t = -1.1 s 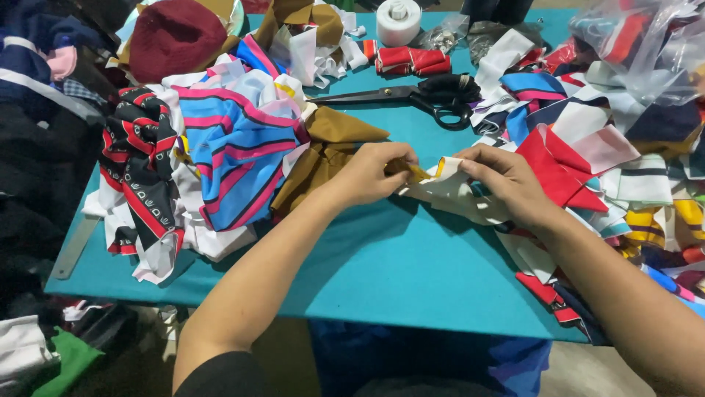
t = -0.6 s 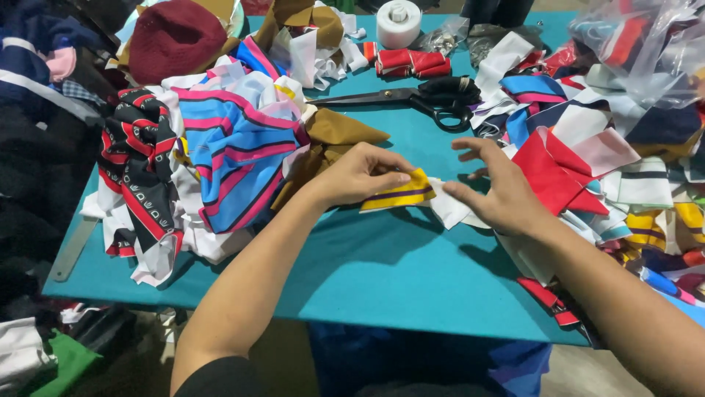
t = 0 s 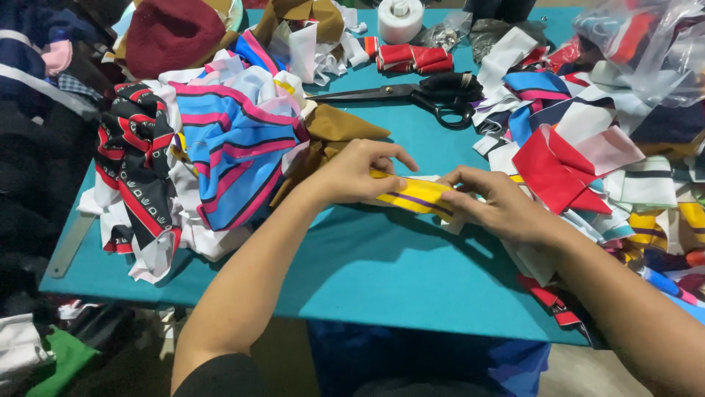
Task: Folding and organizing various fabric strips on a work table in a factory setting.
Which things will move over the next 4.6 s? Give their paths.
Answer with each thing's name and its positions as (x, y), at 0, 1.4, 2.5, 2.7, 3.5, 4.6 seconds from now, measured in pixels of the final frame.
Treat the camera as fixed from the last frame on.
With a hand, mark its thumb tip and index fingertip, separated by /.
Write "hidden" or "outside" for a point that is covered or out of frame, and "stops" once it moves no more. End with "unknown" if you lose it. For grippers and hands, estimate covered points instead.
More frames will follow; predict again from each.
yellow and white fabric strip with dark stripe: (416, 197) (413, 194) (409, 208) (410, 204) (413, 178) (420, 172)
left hand: (398, 183)/(414, 172) (403, 197)/(398, 191) (404, 209)/(406, 207) (420, 206)/(428, 187) (415, 173)/(414, 172) (422, 184)/(421, 187)
right hand: (444, 194)/(439, 196) (462, 185)/(457, 178) (512, 153)/(499, 99) (520, 163)/(490, 144) (475, 175)/(466, 178) (461, 180)/(467, 168)

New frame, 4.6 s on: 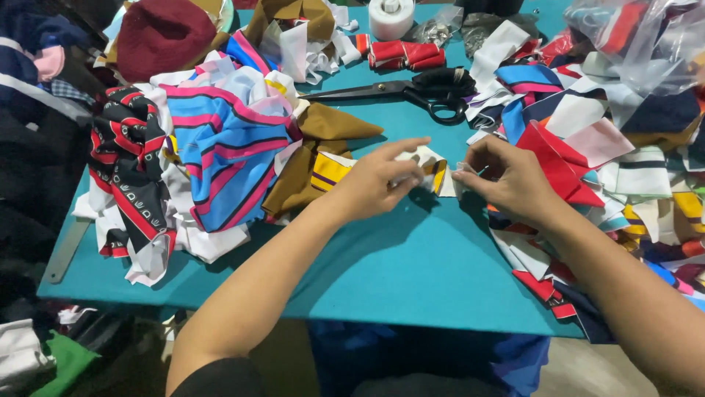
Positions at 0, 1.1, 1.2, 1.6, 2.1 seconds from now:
yellow and white fabric strip with dark stripe: (414, 168) (441, 186) stops
left hand: (417, 179)/(416, 182) (455, 162)/(469, 162) (458, 165)/(472, 163) (453, 161)/(470, 158) (458, 165)/(470, 150)
right hand: (456, 174)/(462, 162) (469, 165)/(461, 145) (472, 164)/(461, 144) (476, 160)/(459, 143) (461, 185)/(457, 149)

